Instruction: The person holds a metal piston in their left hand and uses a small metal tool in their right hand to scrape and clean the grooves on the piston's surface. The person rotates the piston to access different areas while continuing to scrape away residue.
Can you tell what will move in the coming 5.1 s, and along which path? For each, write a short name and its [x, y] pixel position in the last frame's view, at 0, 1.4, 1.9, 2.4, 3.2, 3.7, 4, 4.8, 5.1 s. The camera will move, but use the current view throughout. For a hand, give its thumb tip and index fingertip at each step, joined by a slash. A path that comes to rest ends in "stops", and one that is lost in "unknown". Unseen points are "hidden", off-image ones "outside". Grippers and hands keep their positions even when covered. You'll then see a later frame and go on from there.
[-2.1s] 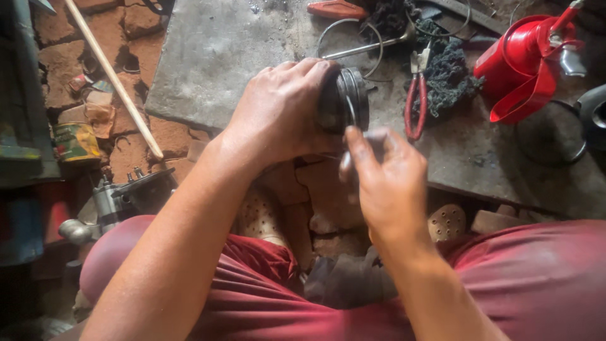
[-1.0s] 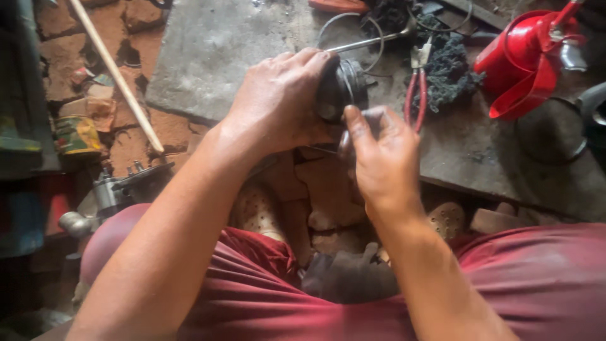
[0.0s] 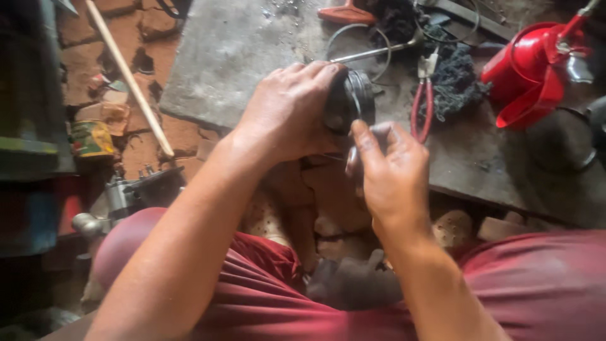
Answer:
curved metal scraper (piston ring piece): [359, 112] [355, 99] [357, 119] [358, 109] [354, 109] [356, 123] [359, 116] [359, 111] [361, 109]
left hand: [336, 144]/[336, 66] [340, 140]/[340, 64] [342, 137]/[343, 63] [344, 140]/[344, 63] [342, 137]/[330, 69] [325, 134]/[329, 54] [333, 143]/[328, 56] [329, 147]/[329, 57] [334, 146]/[330, 56]
right hand: [357, 130]/[356, 145] [353, 112]/[353, 129] [355, 135]/[355, 154] [355, 122]/[354, 141] [353, 124]/[352, 138] [353, 138]/[352, 153] [357, 132]/[354, 142] [357, 129]/[358, 141] [357, 125]/[359, 141]

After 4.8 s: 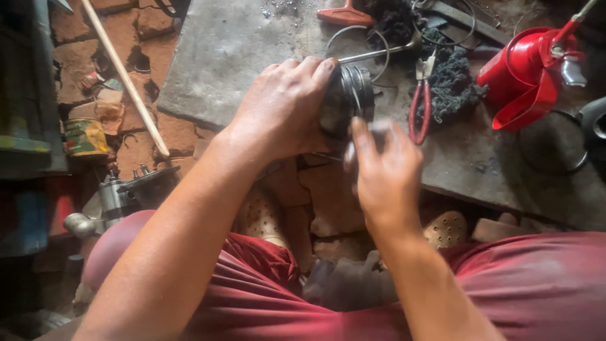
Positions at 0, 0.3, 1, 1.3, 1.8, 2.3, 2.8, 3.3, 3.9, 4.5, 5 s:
right hand: [356, 129]/[357, 140] [356, 124]/[358, 140] [354, 123]/[355, 141] [361, 130]/[360, 148] [358, 122]/[357, 140] [356, 115]/[355, 133] [357, 129]/[356, 144] [353, 126]/[354, 144] [354, 119]/[356, 135] [356, 115]/[355, 131] [358, 127]/[358, 145]

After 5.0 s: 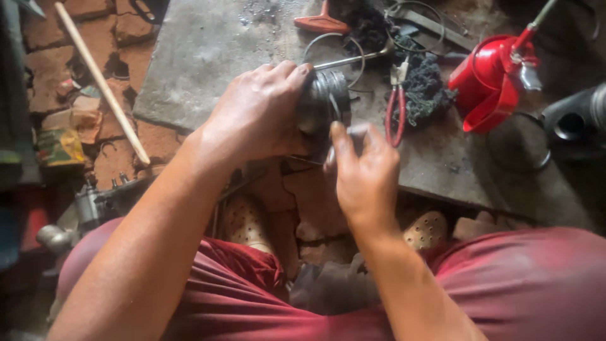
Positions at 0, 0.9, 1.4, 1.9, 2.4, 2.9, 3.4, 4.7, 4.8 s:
grooved metal piston: [322, 102] [324, 100] [325, 99] [323, 100] [324, 98] [325, 100] [324, 98] [322, 125] [321, 122]
curved metal scraper (piston ring piece): [337, 116] [337, 110] [338, 105] [340, 123] [335, 101] [343, 122] [343, 143] [375, 213] [375, 216]
left hand: [307, 146]/[304, 65] [312, 144]/[306, 73] [312, 144]/[306, 66] [314, 144]/[304, 74] [310, 144]/[308, 65] [311, 141]/[298, 76] [310, 144]/[301, 70] [312, 179]/[298, 90] [309, 175]/[295, 87]
right hand: [334, 129]/[335, 146] [333, 122]/[337, 138] [333, 119]/[335, 137] [337, 135]/[340, 153] [330, 111]/[333, 128] [339, 134]/[343, 151] [348, 163]/[349, 175] [394, 218]/[391, 194] [398, 219]/[393, 197]

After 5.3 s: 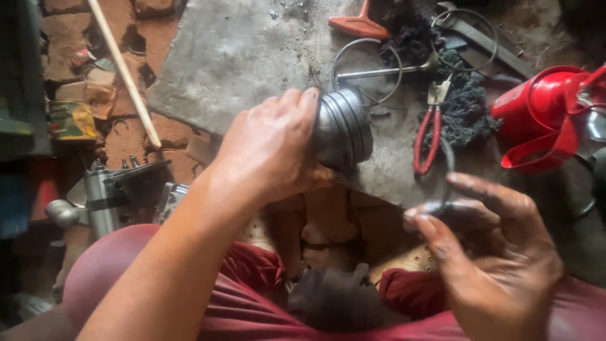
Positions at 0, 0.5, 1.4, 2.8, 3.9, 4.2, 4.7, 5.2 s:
curved metal scraper (piston ring piece): [449, 172] [357, 159] [359, 164] [357, 162] [356, 161] [362, 161] [359, 151] [356, 151]
left hand: [325, 177]/[306, 101] [319, 187]/[308, 100] [319, 192]/[309, 98] [321, 192]/[313, 93] [322, 192]/[312, 91] [320, 191]/[316, 94] [321, 188]/[314, 99] [315, 190]/[317, 95]
right hand: [430, 224]/[461, 187] [352, 199]/[370, 170] [360, 196]/[359, 181] [354, 176]/[343, 183] [359, 185]/[346, 196] [363, 180]/[351, 194] [360, 170]/[348, 185] [356, 165]/[345, 180]

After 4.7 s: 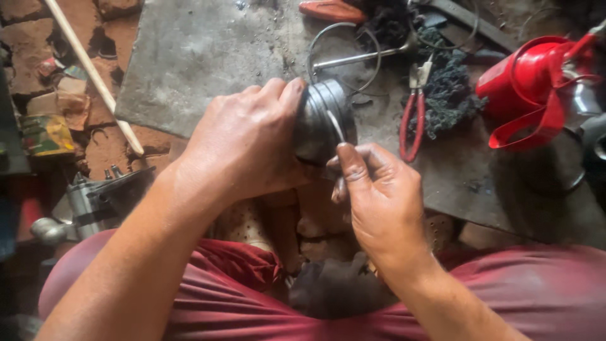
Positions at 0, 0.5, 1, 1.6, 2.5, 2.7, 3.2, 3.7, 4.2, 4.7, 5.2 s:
curved metal scraper (piston ring piece): [339, 134] [337, 134] [332, 120] [331, 115] [338, 142] [332, 119] [336, 128] [336, 128] [341, 130] [331, 109] [338, 133]
left hand: [308, 174]/[293, 87] [302, 176]/[295, 83] [306, 172]/[295, 81] [305, 172]/[299, 81] [309, 169]/[289, 83] [308, 170]/[293, 85] [302, 163]/[295, 87] stops
right hand: [341, 152]/[332, 168] [338, 147]/[329, 164] [336, 142]/[326, 161] [331, 132]/[328, 152] [340, 155]/[331, 171] [331, 134]/[325, 153] [338, 145]/[330, 162] [337, 148]/[327, 162] [343, 147]/[337, 164] [329, 124]/[324, 143] [337, 146]/[329, 162]

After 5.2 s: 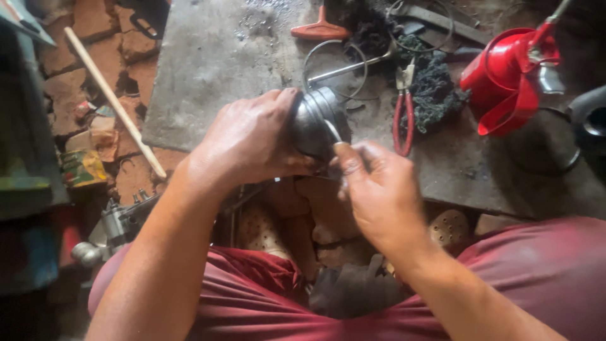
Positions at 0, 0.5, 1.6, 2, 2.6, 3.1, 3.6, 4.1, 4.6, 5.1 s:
curved metal scraper (piston ring piece): [336, 136] [329, 117] [328, 128] [333, 136] [333, 129] [328, 126] [333, 137] [337, 146] [330, 127] [327, 124]
right hand: [336, 147]/[331, 164] [332, 136]/[328, 152] [334, 144]/[322, 154] [339, 157]/[331, 164] [335, 142]/[329, 152] [333, 143]/[325, 153] [340, 152]/[331, 165] [340, 159]/[331, 170] [335, 139]/[328, 150] [333, 143]/[330, 157]

